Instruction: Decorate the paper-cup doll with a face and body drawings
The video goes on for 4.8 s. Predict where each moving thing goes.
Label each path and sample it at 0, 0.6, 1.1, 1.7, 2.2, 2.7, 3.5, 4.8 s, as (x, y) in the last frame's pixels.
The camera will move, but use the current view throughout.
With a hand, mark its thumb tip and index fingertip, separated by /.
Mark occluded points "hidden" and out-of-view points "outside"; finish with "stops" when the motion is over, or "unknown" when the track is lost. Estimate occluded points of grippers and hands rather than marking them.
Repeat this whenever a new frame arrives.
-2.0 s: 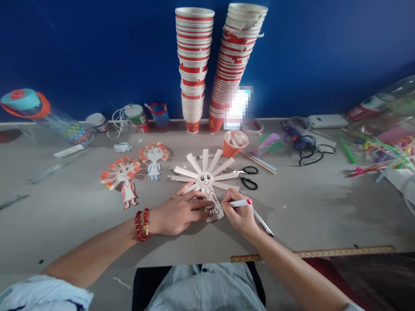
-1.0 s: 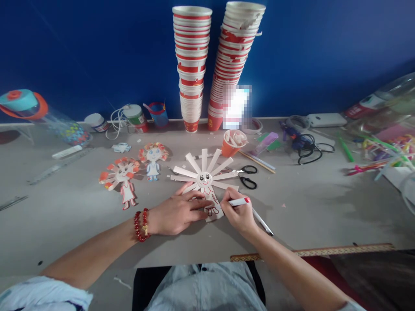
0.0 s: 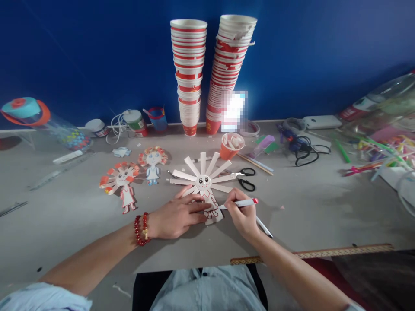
white marker with red ends: (241, 204) (237, 201) (234, 203) (233, 202) (232, 194) (228, 195) (222, 198) (222, 199)
left hand: (193, 221)/(211, 221) (196, 224)/(212, 221) (207, 251)/(211, 246) (200, 232)/(210, 220) (196, 228)/(211, 210) (197, 229)/(211, 212) stops
right hand: (228, 202)/(232, 210) (225, 196)/(220, 191) (221, 197)/(216, 194) (218, 197)/(215, 195) (217, 195)/(219, 198) (214, 195)/(215, 196) (210, 198)/(211, 201) (211, 199)/(211, 201)

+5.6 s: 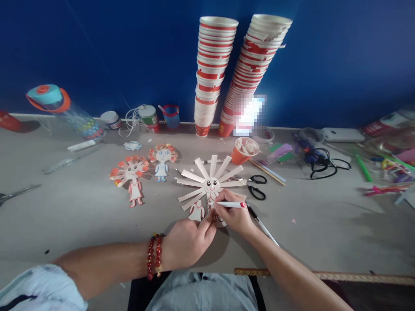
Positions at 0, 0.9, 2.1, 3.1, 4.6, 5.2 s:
white marker with red ends: (230, 205) (230, 205) (232, 203) (237, 201) (241, 201) (241, 201)
right hand: (219, 205)/(218, 207) (219, 207)/(219, 209) (218, 200)/(221, 205) (221, 201)/(222, 206) (226, 199)/(228, 204) (225, 198)/(226, 201)

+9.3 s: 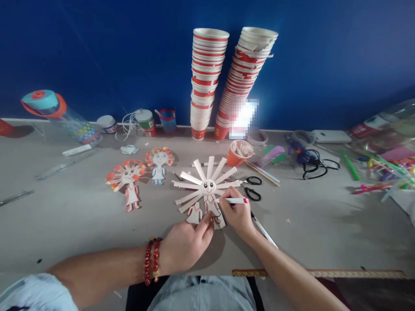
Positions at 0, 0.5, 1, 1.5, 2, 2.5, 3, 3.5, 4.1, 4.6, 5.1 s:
white marker with red ends: (235, 200) (243, 205) (240, 216) (231, 216) stops
right hand: (224, 199)/(227, 205) (227, 201)/(229, 206) (225, 213)/(226, 218) (219, 215)/(220, 220) (218, 215)/(220, 219) (219, 215)/(219, 219) (219, 215)/(219, 219) (218, 215)/(219, 219) (218, 215)/(218, 219) (219, 215)/(220, 219) (220, 214)/(222, 218)

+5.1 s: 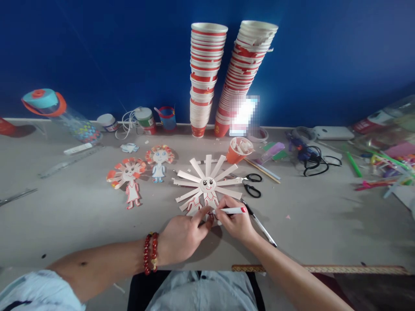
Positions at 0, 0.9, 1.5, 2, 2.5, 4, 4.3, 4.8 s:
white marker with red ends: (231, 211) (234, 210) (235, 211) (236, 210) (238, 210) (243, 208) (250, 207) (267, 217)
left hand: (196, 231)/(212, 217) (196, 231)/(212, 218) (196, 231)/(212, 218) (196, 232)/(212, 218) (196, 231)/(213, 218) (196, 230)/(212, 220) (197, 230)/(212, 219) (200, 224)/(207, 225)
right hand: (220, 211)/(222, 215) (222, 210)/(224, 215) (222, 210)/(225, 215) (224, 209)/(228, 215) (225, 208)/(229, 215) (230, 206)/(234, 214) (235, 202)/(237, 209) (248, 206)/(249, 211)

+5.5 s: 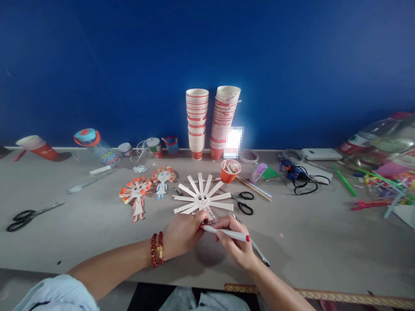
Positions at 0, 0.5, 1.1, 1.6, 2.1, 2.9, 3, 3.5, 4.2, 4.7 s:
white paper-cup doll with spoke hair: (202, 201) (202, 201) (202, 201) (202, 202) (199, 197) (194, 194) (195, 194) (193, 194) (194, 195) (190, 193)
white marker with red ends: (228, 233) (227, 256) (265, 266) (266, 212) stops
small black-handled scissors: (241, 200) (241, 200) (241, 200) (241, 200) (241, 200) (241, 200) (241, 200) (241, 200) (241, 200) (243, 218)
left hand: (202, 226)/(206, 224) (205, 256)/(206, 248) (199, 224)/(196, 213) (189, 209)/(183, 209) (185, 206)/(183, 207) unknown
right hand: (219, 231)/(216, 233) (215, 257)/(207, 259) (254, 250)/(241, 246) (251, 222)/(244, 214) (209, 209)/(206, 209) (203, 215)/(199, 208) (203, 216)/(199, 209) (235, 211)/(231, 210) (251, 205)/(245, 200) (253, 223)/(248, 219)

